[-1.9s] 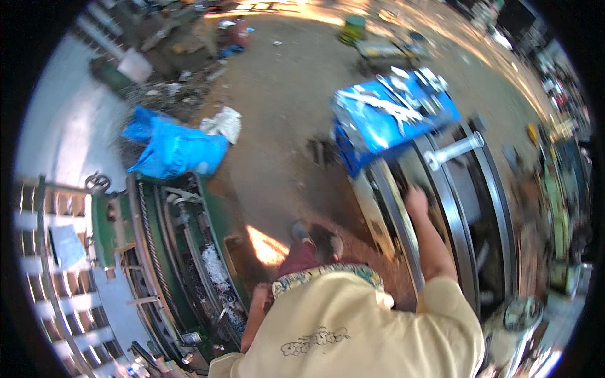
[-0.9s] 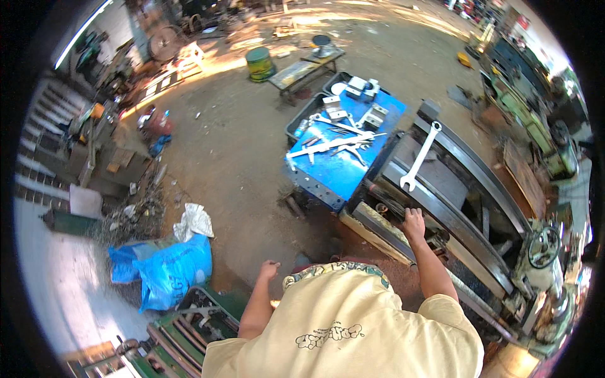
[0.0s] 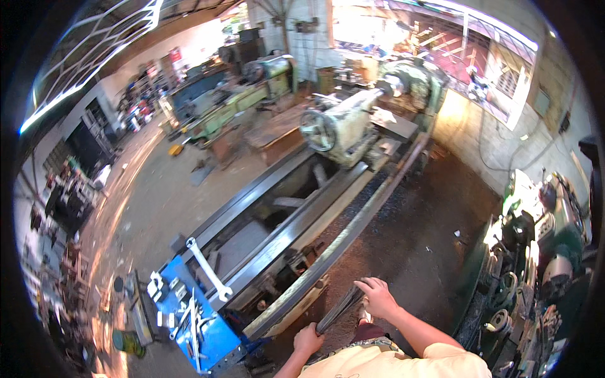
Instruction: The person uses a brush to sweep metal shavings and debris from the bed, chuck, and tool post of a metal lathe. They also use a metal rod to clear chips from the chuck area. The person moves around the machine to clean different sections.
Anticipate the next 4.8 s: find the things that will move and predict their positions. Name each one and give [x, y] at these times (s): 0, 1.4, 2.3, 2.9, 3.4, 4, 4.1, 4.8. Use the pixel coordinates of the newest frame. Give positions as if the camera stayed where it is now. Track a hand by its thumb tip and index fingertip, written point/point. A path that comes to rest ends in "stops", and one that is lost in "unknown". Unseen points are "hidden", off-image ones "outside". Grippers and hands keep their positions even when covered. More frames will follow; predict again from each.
stick-bristle hand brush: [340, 307] [410, 141] [417, 112] [412, 114] [393, 126] [406, 112] [407, 113] [379, 121]
left hand: [324, 336]/[316, 332] [341, 99]/[337, 99] [324, 105]/[316, 111] [328, 105]/[322, 109] [330, 105]/[324, 109] stops
right hand: [364, 300]/[360, 286] [427, 151]/[424, 146] [427, 119]/[426, 116] [421, 119]/[419, 120] [410, 129]/[403, 126] [415, 116]/[413, 116] [418, 117]/[415, 117] [392, 122]/[387, 122]

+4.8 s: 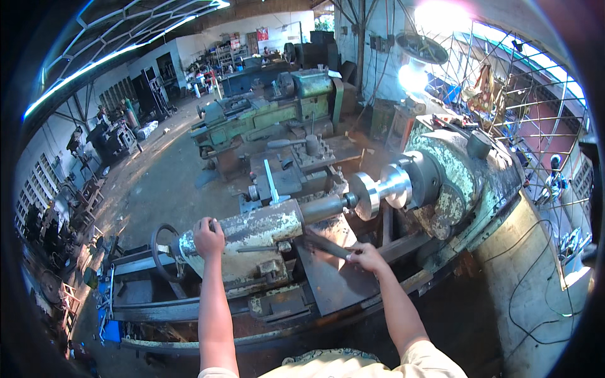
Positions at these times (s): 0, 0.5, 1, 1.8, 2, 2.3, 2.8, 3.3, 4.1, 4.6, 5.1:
stick-bristle hand brush: [328, 247] [328, 244] [351, 239] [358, 238] [359, 246] [364, 263] [356, 266] [356, 252] [331, 257] [343, 243] [337, 246]
right hand: [349, 258]/[346, 250] [344, 258]/[341, 249] [354, 253]/[358, 246] [360, 255]/[366, 247] [368, 271]/[374, 261] [379, 287]/[384, 277] [376, 287]/[379, 276] [373, 275]/[376, 264] [339, 269]/[343, 259] [350, 261]/[355, 251] [345, 258]/[349, 247]

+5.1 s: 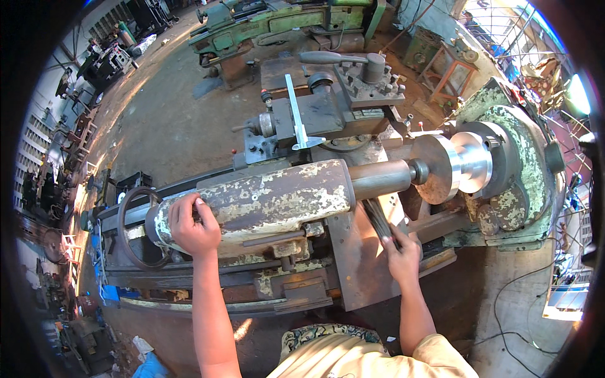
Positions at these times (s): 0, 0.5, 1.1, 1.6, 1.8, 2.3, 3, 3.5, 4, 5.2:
stick-bristle hand brush: [378, 219] [397, 209] [384, 207] [377, 212] [377, 211] [393, 208] [379, 208] [399, 206] [394, 206] [372, 228]
right hand: [386, 240]/[392, 225] [397, 234]/[401, 221] [389, 229]/[391, 217] [380, 227]/[384, 216] [383, 228]/[387, 216] [393, 231]/[397, 220] [385, 230]/[390, 216] [398, 229]/[401, 218] [396, 224]/[398, 214] [389, 256]/[394, 243]

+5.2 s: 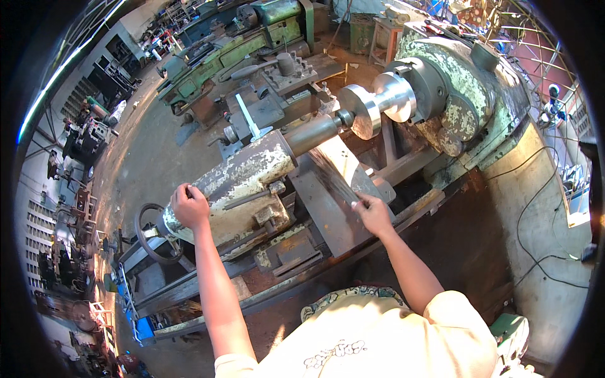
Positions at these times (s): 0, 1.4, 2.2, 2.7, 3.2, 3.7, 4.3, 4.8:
stick-bristle hand brush: [336, 182] [345, 240] [336, 270] [330, 285] [289, 294] [262, 312] [310, 282] [369, 325]
left hand: [189, 187]/[188, 185] [189, 182]/[187, 181] [199, 225]/[194, 219] [281, 371]/[278, 369] [280, 367]/[281, 366] [266, 359]/[266, 358] [255, 363]/[260, 365] [264, 352]/[264, 351]
right hand: [359, 201]/[362, 190] [383, 259]/[381, 245] [365, 297]/[364, 281] [352, 307]/[351, 291] [298, 309]/[302, 297] [276, 324]/[280, 310] [327, 311]/[336, 295] [390, 358]/[402, 336]

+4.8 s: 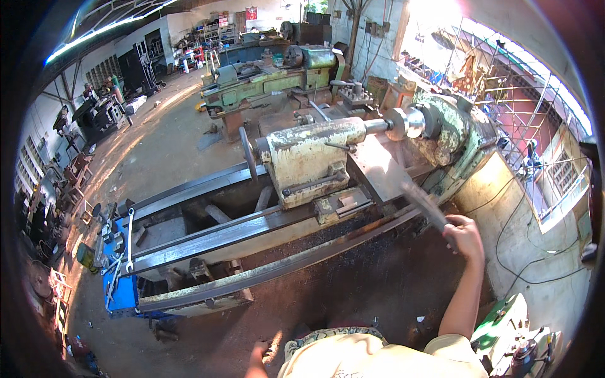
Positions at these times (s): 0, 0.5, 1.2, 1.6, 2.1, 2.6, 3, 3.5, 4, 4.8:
stick-bristle hand brush: [427, 208] [430, 146] [391, 92] [383, 83] [378, 81] [378, 85] [401, 78] [393, 92] [389, 86] [375, 86]
steel vernier caliper: [320, 112] [320, 112] [320, 112] [320, 112] [320, 112] [320, 112] [320, 112] [321, 113] [317, 114] [284, 107]
left hand: [272, 341]/[271, 342] [267, 336]/[267, 340] [288, 311]/[295, 314] [282, 304]/[289, 306] [277, 306]/[285, 308] [279, 300]/[285, 304] [310, 257]/[308, 263] [330, 130]/[329, 122] [332, 139]/[326, 132] [282, 117]/[280, 117]
right hand: [447, 227]/[448, 217] [447, 166]/[448, 159] [407, 92]/[405, 91] [398, 84]/[397, 83] [394, 79]/[393, 79] [396, 79]/[395, 80] [420, 77]/[418, 75] [410, 94]/[408, 92] [406, 88]/[404, 87] [393, 84]/[390, 83]

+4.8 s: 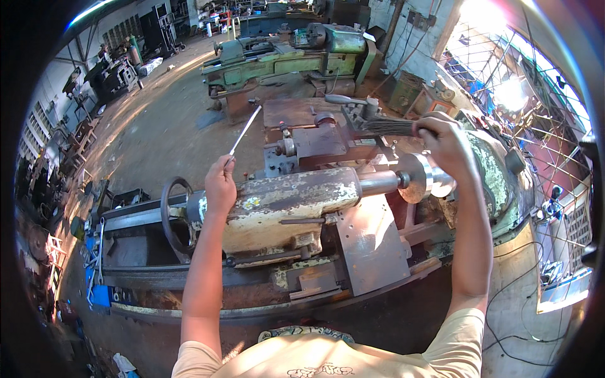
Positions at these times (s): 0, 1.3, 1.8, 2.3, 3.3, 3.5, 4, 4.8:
stick-bristle hand brush: [393, 128] [338, 154] [319, 139] [331, 138] [308, 126] [316, 136] [350, 155] [436, 87]
steel vernier caliper: [242, 136] [241, 134] [242, 135] [244, 137] [241, 136] [241, 136] [241, 138] [251, 152]
left hand: [232, 159]/[231, 157] [232, 161]/[231, 157] [233, 160]/[232, 157] [234, 157]/[234, 155] [234, 155]/[234, 154] [233, 155]/[233, 153] [234, 156]/[233, 155] [245, 165]/[244, 160]
right hand: [427, 132]/[422, 127] [366, 152]/[360, 146] [339, 141]/[337, 136] [348, 146]/[347, 144] [327, 137]/[323, 127] [336, 149]/[332, 143] [385, 160]/[374, 153] [462, 94]/[460, 87]

